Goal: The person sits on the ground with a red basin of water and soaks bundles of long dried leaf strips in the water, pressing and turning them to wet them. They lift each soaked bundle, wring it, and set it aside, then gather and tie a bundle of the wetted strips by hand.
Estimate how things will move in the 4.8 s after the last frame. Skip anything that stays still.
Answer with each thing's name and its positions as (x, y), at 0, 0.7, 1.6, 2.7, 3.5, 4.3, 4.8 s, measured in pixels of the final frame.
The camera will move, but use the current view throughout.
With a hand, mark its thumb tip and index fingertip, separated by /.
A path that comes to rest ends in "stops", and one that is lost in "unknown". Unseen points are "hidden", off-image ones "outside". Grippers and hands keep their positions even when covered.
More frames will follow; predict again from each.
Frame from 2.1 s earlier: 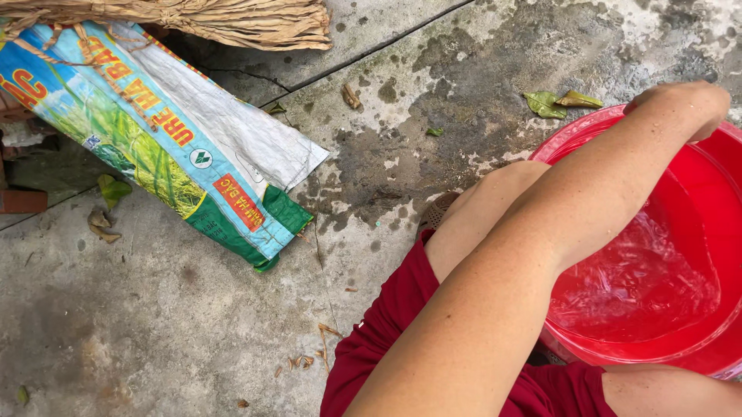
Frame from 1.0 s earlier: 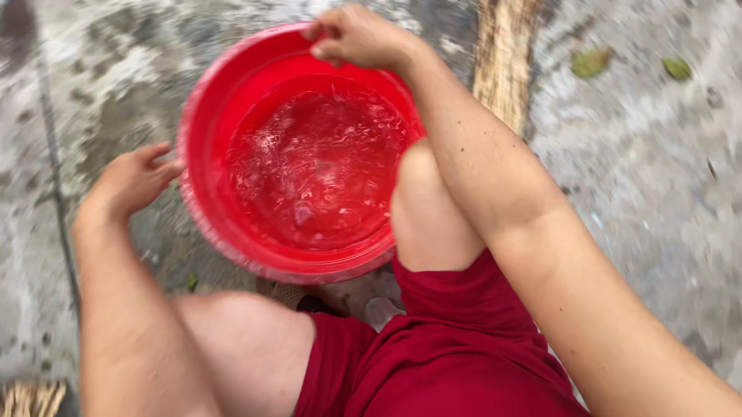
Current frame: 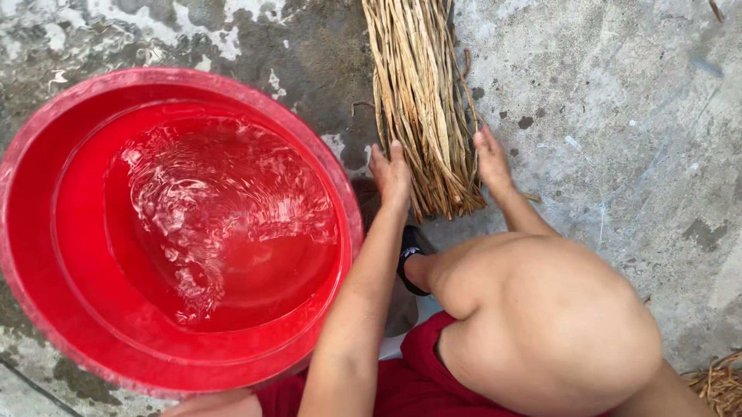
bundle of dried leaf strips: (417, 87) (417, 87) (417, 87) (414, 58) (240, 203) (220, 202) (242, 191)
left hand: (395, 138)/(370, 141) (372, 135)/(354, 124) (360, 158)/(356, 163) (466, 120)/(384, 94) (253, 224)/(202, 136) (230, 172)/(203, 144) (234, 152)/(221, 145)
right hand: (477, 131)/(483, 124) (485, 140)/(493, 122) (476, 144)/(479, 142) (426, 72)/(420, 81) (189, 156)/(210, 170) (152, 157)/(187, 171) (175, 132)/(202, 140)

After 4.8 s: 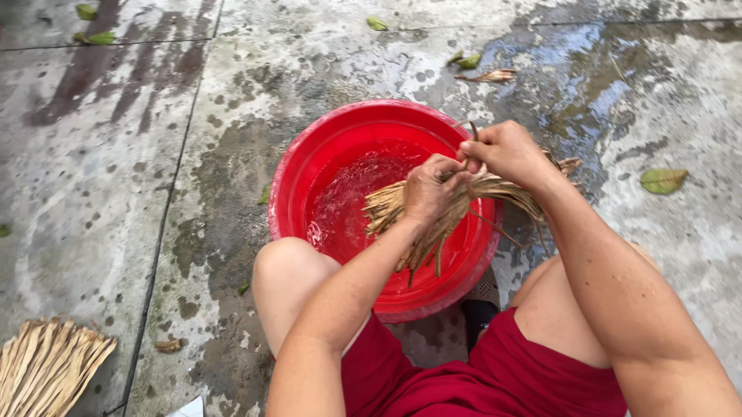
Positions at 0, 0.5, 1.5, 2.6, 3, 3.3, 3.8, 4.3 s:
left hand: (468, 175)/(461, 169) (469, 179)/(467, 170) (468, 185)/(459, 175) (464, 195)/(454, 187) (462, 198)/(461, 189) (466, 203)/(457, 171) (476, 209)/(465, 177) (487, 219)/(453, 168)
right hand: (463, 147)/(465, 159) (459, 188)/(452, 150) (469, 163)/(476, 157) (470, 162)/(482, 149) (460, 203)/(464, 214) (464, 168)/(467, 175) (498, 183)/(507, 181) (470, 175)/(483, 173)

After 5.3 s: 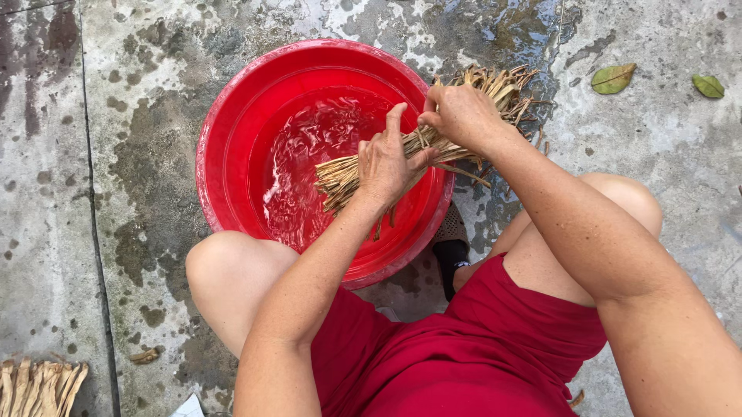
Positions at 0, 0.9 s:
left hand: (437, 156)/(400, 106) (421, 150)/(402, 128)
right hand: (421, 121)/(434, 118) (436, 145)/(443, 137)

